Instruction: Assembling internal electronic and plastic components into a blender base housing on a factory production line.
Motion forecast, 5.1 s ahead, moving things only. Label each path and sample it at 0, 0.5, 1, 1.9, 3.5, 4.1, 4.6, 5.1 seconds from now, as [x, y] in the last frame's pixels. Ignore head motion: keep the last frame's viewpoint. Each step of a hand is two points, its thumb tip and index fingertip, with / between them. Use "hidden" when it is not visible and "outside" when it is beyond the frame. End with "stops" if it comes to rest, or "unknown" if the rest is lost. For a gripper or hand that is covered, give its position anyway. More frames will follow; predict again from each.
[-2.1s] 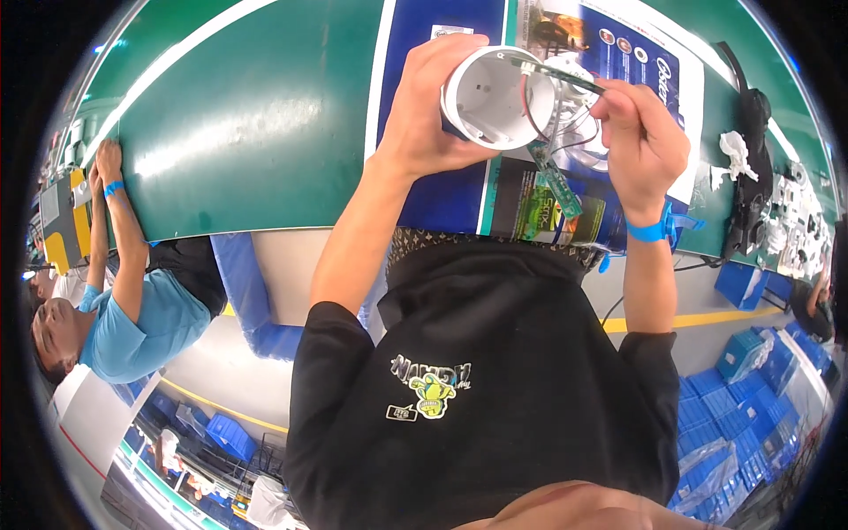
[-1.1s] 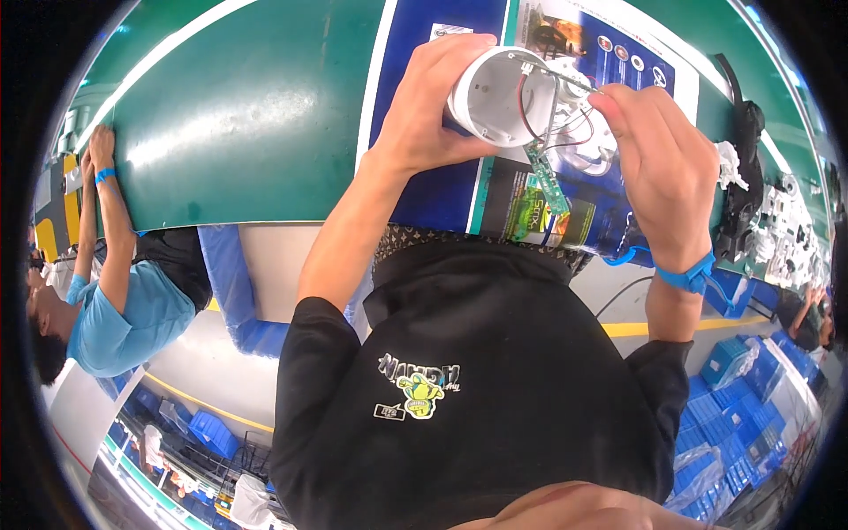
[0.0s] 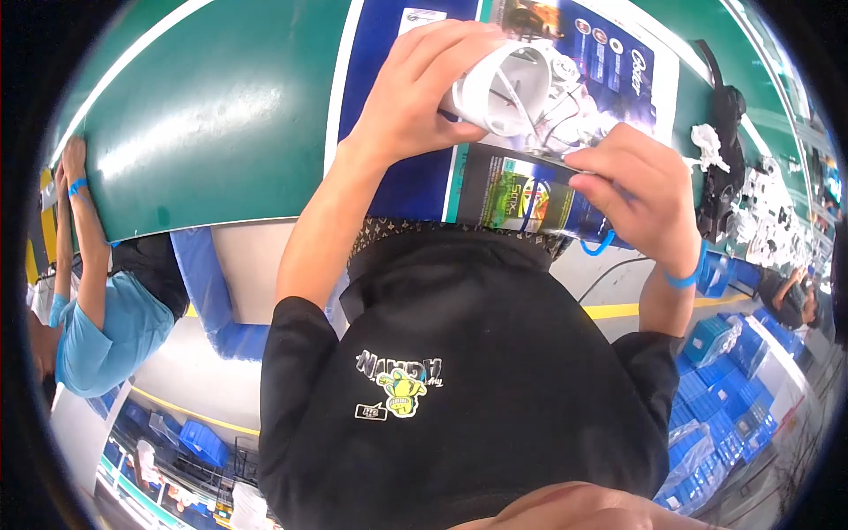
white cylindrical blender base housing: [501, 87] [493, 83] [495, 87] [489, 81] [475, 115] [483, 95] [442, 80] [403, 82]
white motor assembly with wired circuit boards: [562, 106] [573, 113] [568, 127] [569, 96] hidden [641, 131] [592, 123] [624, 116]
left hand: [478, 113]/[501, 46] [475, 113]/[496, 40] [477, 114]/[499, 41] [473, 113]/[494, 33] [464, 145]/[468, 69] [471, 135]/[494, 52] [430, 121]/[445, 41] [397, 119]/[392, 42]
right hand: [575, 183]/[578, 156] [606, 122]/[599, 117] [543, 190]/[539, 158] [558, 124]/[570, 103] [501, 79]/[515, 75] [499, 61]/[478, 49] [518, 50]/[513, 42] [557, 58]/[563, 43]

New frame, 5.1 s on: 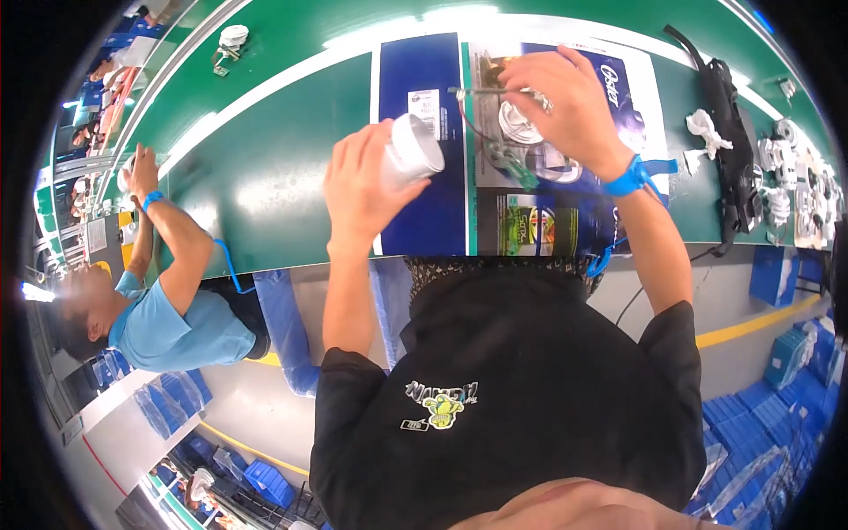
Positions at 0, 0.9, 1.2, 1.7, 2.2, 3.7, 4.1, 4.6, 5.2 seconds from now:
white cylindrical blender base housing: [411, 151] [394, 174] [395, 169] [449, 78] [453, 73] [494, 77] [492, 72] [464, 59] [480, 58]
white motor assembly with wired circuit boards: [521, 126] [514, 113] [605, 102] [834, 278] [811, 240] [824, 232] hidden hidden hidden
left hand: [416, 180]/[392, 125] [420, 189]/[357, 151] [418, 184]/[368, 137] [462, 106]/[419, 51] [471, 93]/[437, 47] [495, 105]/[468, 45] [497, 100]/[465, 45] [494, 92]/[446, 48] [507, 94]/[455, 43]
right hand: [512, 100]/[510, 87] [508, 143]/[522, 75] [555, 131]/[592, 80] [821, 259]/[829, 260] [806, 229]/[807, 252] [560, 144]/[565, 142] [571, 121]/[576, 123] [567, 115]/[566, 115] [572, 116]/[574, 121]

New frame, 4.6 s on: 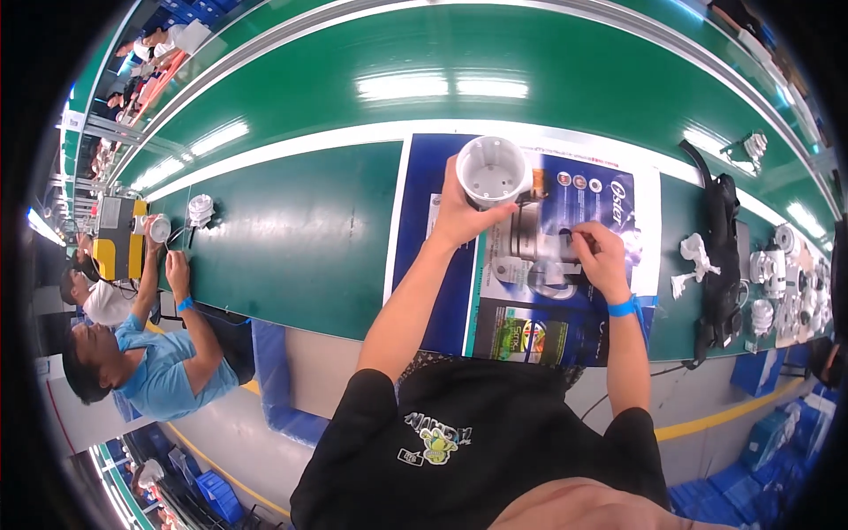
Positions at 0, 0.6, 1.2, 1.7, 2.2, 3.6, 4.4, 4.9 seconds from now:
white cylindrical blender base housing: [492, 171] [506, 175] [547, 237] [548, 225] [552, 228] hidden [533, 196] [537, 200]
left hand: [512, 210]/[477, 154] [523, 215]/[487, 153] [539, 275]/[544, 210] outside unknown
right hand: [574, 236]/[573, 235] [578, 236]/[579, 240] [550, 275]/[581, 198] [552, 260]/[583, 189] [552, 263]/[583, 193] [580, 226]/[574, 221] [576, 229]/[577, 232] [575, 234]/[578, 233]

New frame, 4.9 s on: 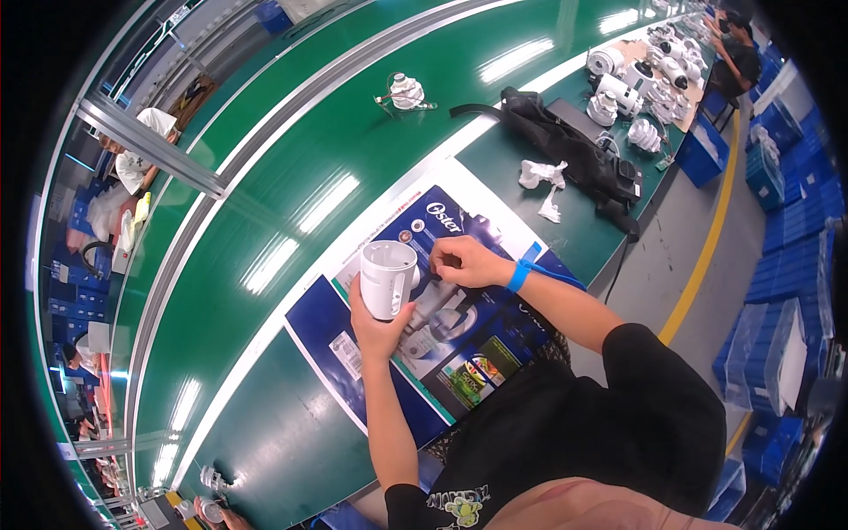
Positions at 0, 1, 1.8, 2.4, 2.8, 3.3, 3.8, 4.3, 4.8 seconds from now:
white cylindrical blender base housing: [391, 279] [400, 278] [393, 277] [328, 340] [336, 332] [340, 329] stops
white motor assembly with wired circuit boards: [405, 93] [405, 93] [388, 113] [449, 269] [444, 274] [446, 285] [411, 261] [373, 262] [368, 261]
right hand: [439, 271]/[440, 267] [432, 92]/[427, 59] [368, 145]/[372, 94] [469, 287]/[434, 235] [492, 302]/[480, 276] [494, 319]/[477, 308] [455, 282]/[431, 277] [433, 279]/[396, 274] [441, 281]/[425, 278]

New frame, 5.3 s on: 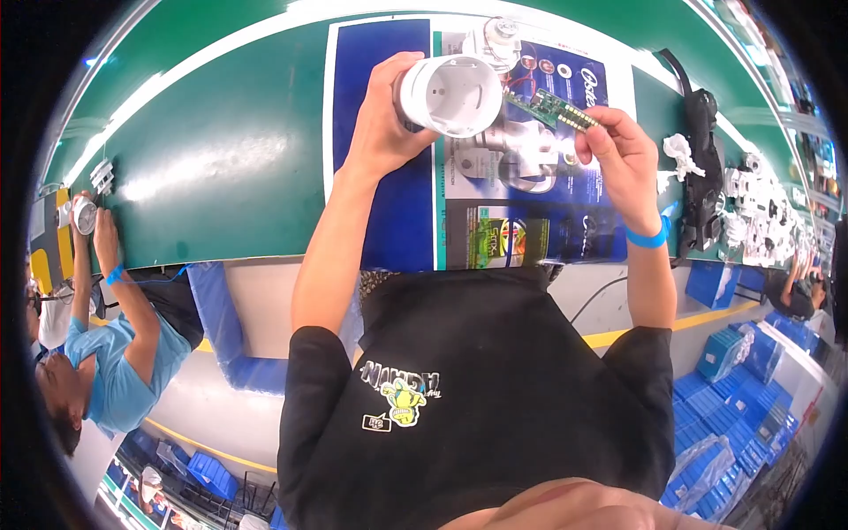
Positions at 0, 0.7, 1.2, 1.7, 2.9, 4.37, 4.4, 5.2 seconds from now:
white cylindrical blender base housing: [450, 95] [460, 108] [454, 104] [462, 102] [466, 104] [448, 95] [448, 93] [379, 61]
white motor assembly with wired circuit boards: [497, 48] [492, 47] [481, 42] [499, 48] [496, 49] [494, 47] [494, 46] [484, 60]
left hand: [443, 123]/[413, 60] [441, 133]/[439, 64] [441, 134]/[435, 63] [443, 136]/[439, 62] [445, 137]/[441, 62] [436, 126]/[423, 58] [434, 124]/[421, 56] [391, 105]/[329, 59]
right hand: [582, 132]/[573, 119] [549, 101]/[551, 85] [564, 107]/[564, 83] [560, 88]/[552, 83] [555, 99]/[555, 92] [548, 73]/[547, 66] [553, 72]/[551, 66] [510, 72]/[500, 20]

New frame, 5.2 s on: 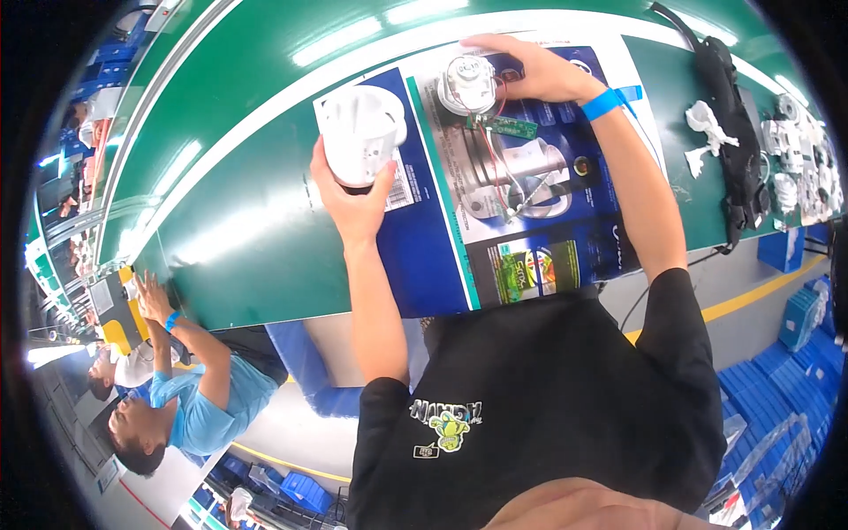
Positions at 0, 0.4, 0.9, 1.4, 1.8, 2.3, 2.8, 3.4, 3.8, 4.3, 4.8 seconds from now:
white cylindrical blender base housing: [362, 134] [367, 131] [367, 131] [376, 127] [401, 106] [401, 106] [407, 93] [358, 116] [407, 147] [430, 151] [432, 153]
white motor assembly with wired circuit boards: [469, 86] [446, 98] [446, 98] [449, 91] [530, 14] outside [550, 72] [534, 72] [534, 76] [517, 86] [510, 88]
left hand: [393, 164]/[323, 138] [392, 165]/[324, 141] [393, 162]/[325, 137] [401, 161]/[329, 130] [395, 160]/[332, 130] [396, 155]/[333, 125] [421, 126]/[368, 77] [401, 140]/[330, 113] [429, 187]/[367, 130] [442, 186]/[390, 129] [446, 189]/[394, 130]
right hand: [499, 90]/[465, 41] [470, 119]/[439, 63] [464, 120]/[438, 67] [468, 115]/[443, 59] [546, 44]/outside [620, 41]/outside [547, 105]/[557, 46] [589, 120]/[573, 101] [585, 147]/[579, 135] [521, 151]/[514, 114] [533, 148]/[524, 119]

